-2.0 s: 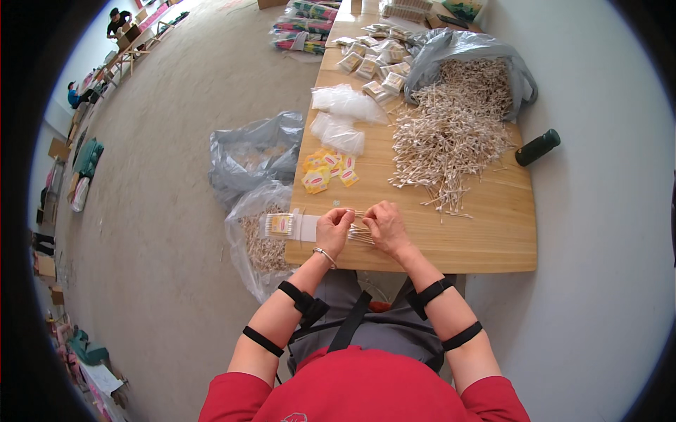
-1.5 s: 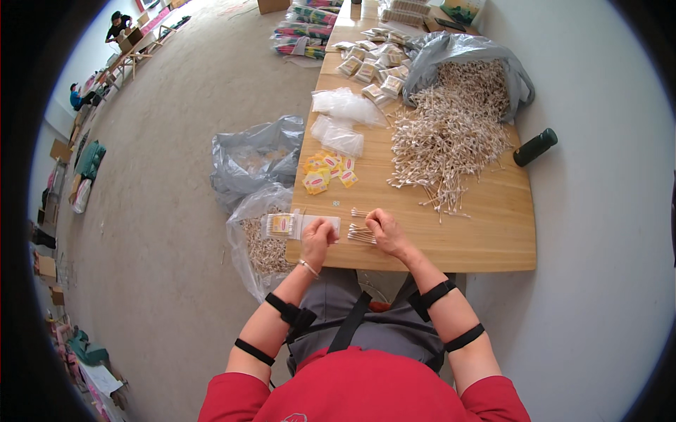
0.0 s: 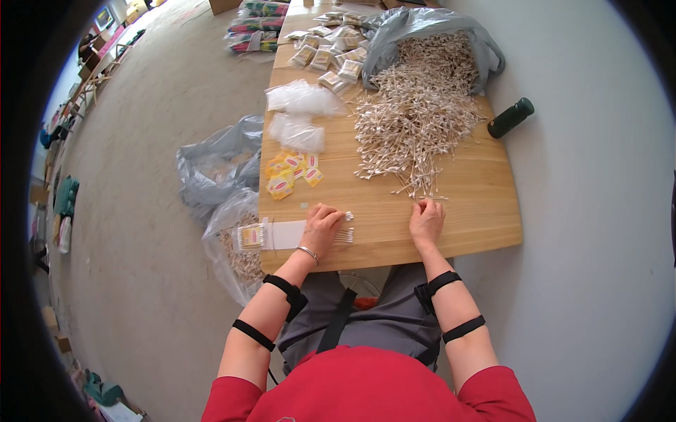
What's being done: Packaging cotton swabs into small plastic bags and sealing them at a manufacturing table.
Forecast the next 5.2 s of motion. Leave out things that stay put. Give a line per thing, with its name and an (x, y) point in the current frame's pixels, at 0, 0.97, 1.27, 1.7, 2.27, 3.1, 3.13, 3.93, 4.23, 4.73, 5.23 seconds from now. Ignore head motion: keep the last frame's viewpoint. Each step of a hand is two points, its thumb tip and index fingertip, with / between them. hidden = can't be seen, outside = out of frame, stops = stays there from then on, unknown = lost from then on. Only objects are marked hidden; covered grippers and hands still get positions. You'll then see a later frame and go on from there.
single cotton swab: hidden (337, 206) (335, 203) (335, 200) (361, 196) stops
left hand: (340, 221)/(342, 213) (336, 222)/(336, 211) (333, 217)/(334, 206) (334, 218)/(334, 210) (317, 211)/(320, 205) (309, 217)/(315, 205) (309, 217)/(316, 204) (304, 214)/(308, 200) (312, 217)/(316, 202) (304, 217)/(310, 203) (307, 220)/(314, 204)
right hand: (414, 205)/(420, 204) (374, 239)/(372, 222) (370, 284)/(361, 265) (343, 206)/(338, 202) (360, 215)/(358, 202) (325, 252)/(336, 213) (324, 248)/(336, 209) (352, 219)/(363, 199) (341, 216)/(346, 197) (331, 241)/(335, 210) (353, 222)/(359, 199)

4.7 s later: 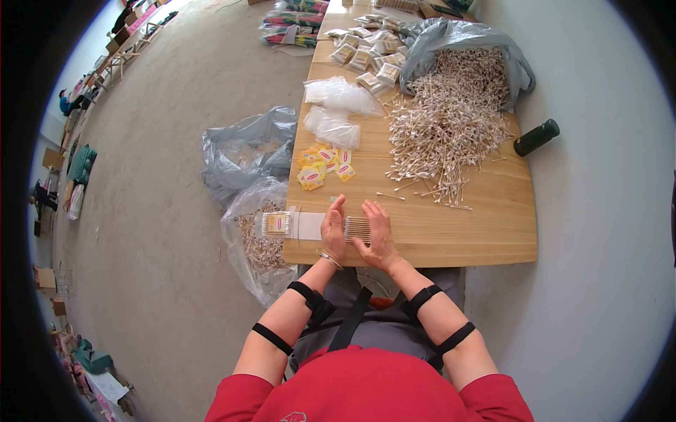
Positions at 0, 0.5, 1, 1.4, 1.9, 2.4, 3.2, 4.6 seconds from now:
left hand: (332, 209)/(339, 196) (336, 212)/(343, 198) (334, 212)/(343, 198) (334, 211)/(343, 198) (336, 211)/(344, 198) (334, 212)/(343, 199) (354, 263)/(350, 236) (366, 260)/(354, 227)
right hand: (356, 236)/(364, 206) (380, 220)/(389, 199) (364, 227)/(375, 198) (366, 241)/(368, 209) (366, 222)/(372, 201) (353, 251)/(368, 214) (346, 258)/(367, 212) (352, 254)/(368, 212)

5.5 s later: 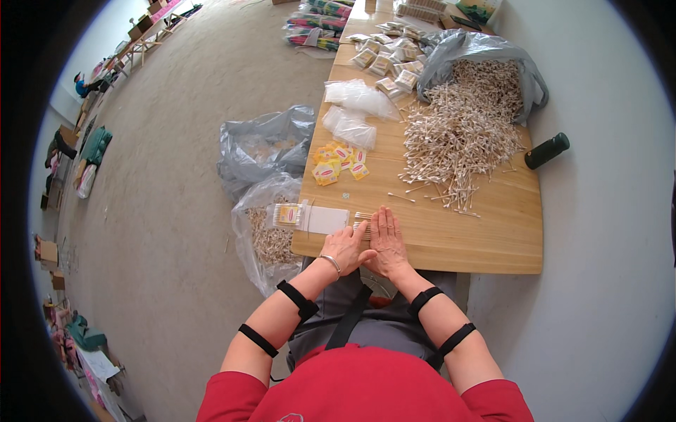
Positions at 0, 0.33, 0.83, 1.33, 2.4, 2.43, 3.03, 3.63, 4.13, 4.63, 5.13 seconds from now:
bunch of cotton swabs: (363, 225) (364, 225) (364, 228) (362, 227) (327, 221) (327, 221) (327, 221) (313, 219) (302, 218) (293, 217) hidden
left hand: (373, 253)/(363, 220) (359, 246)/(364, 215) (357, 240)/(360, 216) (353, 212)/(357, 199) (313, 204)/(322, 193) (313, 204)/(321, 193) (321, 209)/(319, 195) (285, 206)/(289, 200) (282, 206)/(288, 199) (268, 202)/(289, 196) (276, 202)/(291, 198)
right hand: (361, 253)/(377, 214) (353, 256)/(376, 214) (355, 256)/(374, 217) (353, 251)/(373, 217) (320, 241)/(339, 208) stops

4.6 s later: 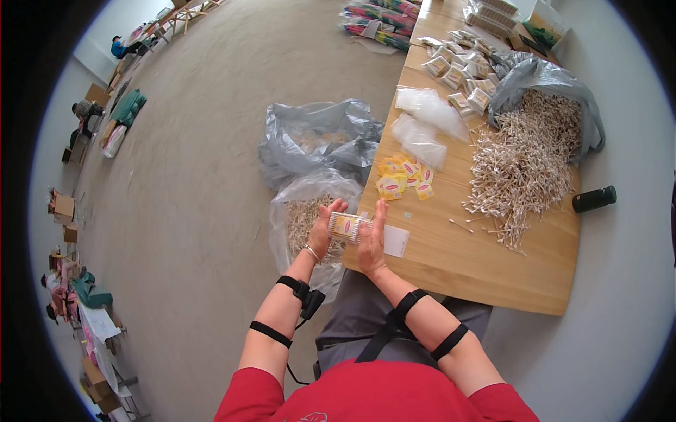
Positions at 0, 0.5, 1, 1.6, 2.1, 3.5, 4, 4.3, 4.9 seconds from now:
bunch of cotton swabs: hidden hidden hidden hidden (449, 236) (436, 245) (432, 243) (427, 246) (436, 248)
left hand: (321, 205)/(341, 200) (329, 207)/(343, 202) (346, 206)/(339, 190) (440, 244)/(445, 231) (433, 252)/(436, 248) (426, 255)/(429, 240) (431, 255)/(432, 250) (423, 218)/(425, 205) (430, 250)/(431, 240)
right hand: (362, 223)/(380, 201) (344, 222)/(358, 200) (448, 224)/(458, 212) (503, 237)/(519, 232) (452, 233)/(462, 222) (473, 244)/(475, 242) (446, 229)/(447, 228) (438, 246)/(440, 236) (437, 253)/(450, 235)

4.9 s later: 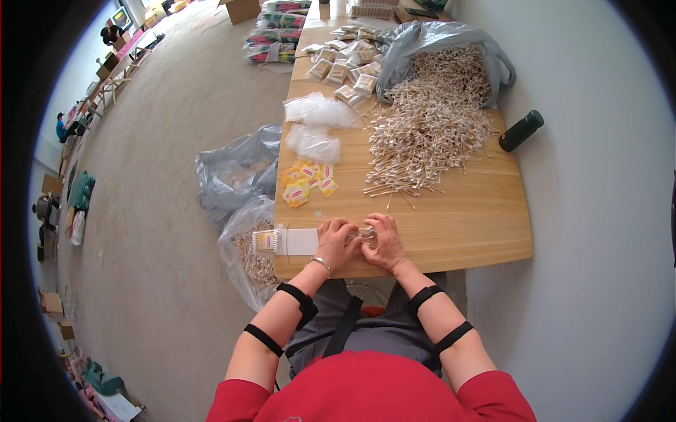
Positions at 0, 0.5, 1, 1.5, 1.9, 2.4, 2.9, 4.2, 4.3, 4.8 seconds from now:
bunch of cotton swabs: (361, 235) (362, 242) (360, 240) (362, 242) (359, 239) (346, 239) (344, 238) (356, 231) stops
left hand: (357, 239)/(355, 230) (361, 250)/(356, 234) (361, 250)/(355, 231) (360, 249)/(353, 226) (359, 254)/(353, 226) (339, 227)/(335, 215) (324, 220)/(328, 211) (338, 236)/(337, 232) stops
right hand: (364, 241)/(369, 219) (391, 205)/(397, 201) (372, 221)/(372, 220) (391, 210)/(394, 206) (384, 251)/(389, 234) (354, 255)/(357, 227) (338, 263)/(351, 225) (365, 246)/(365, 235) stops

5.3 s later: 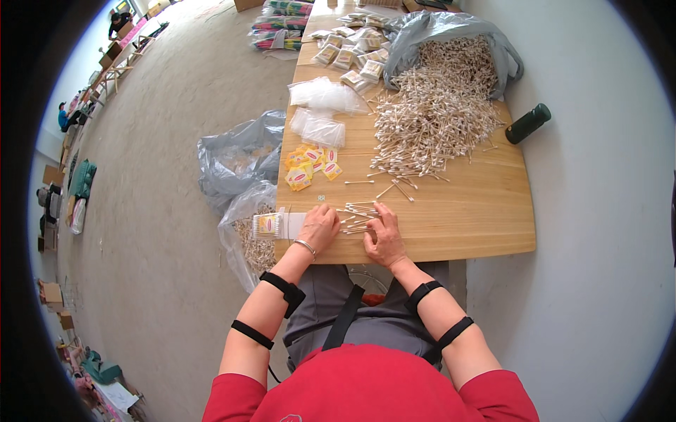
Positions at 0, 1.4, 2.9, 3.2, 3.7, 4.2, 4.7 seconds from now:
left hand: (337, 221)/(334, 220) (331, 220)/(332, 216) (354, 214)/(353, 209) (300, 217)/(305, 219) (276, 231)/(272, 222) (365, 227)/(362, 225) (330, 233)/(327, 233)
right hand: (370, 233)/(370, 224) (372, 218)/(373, 216) (361, 251)/(370, 224) (364, 238)/(375, 216) (382, 213)/(381, 208) (380, 218)/(378, 213) (379, 218)/(378, 213)

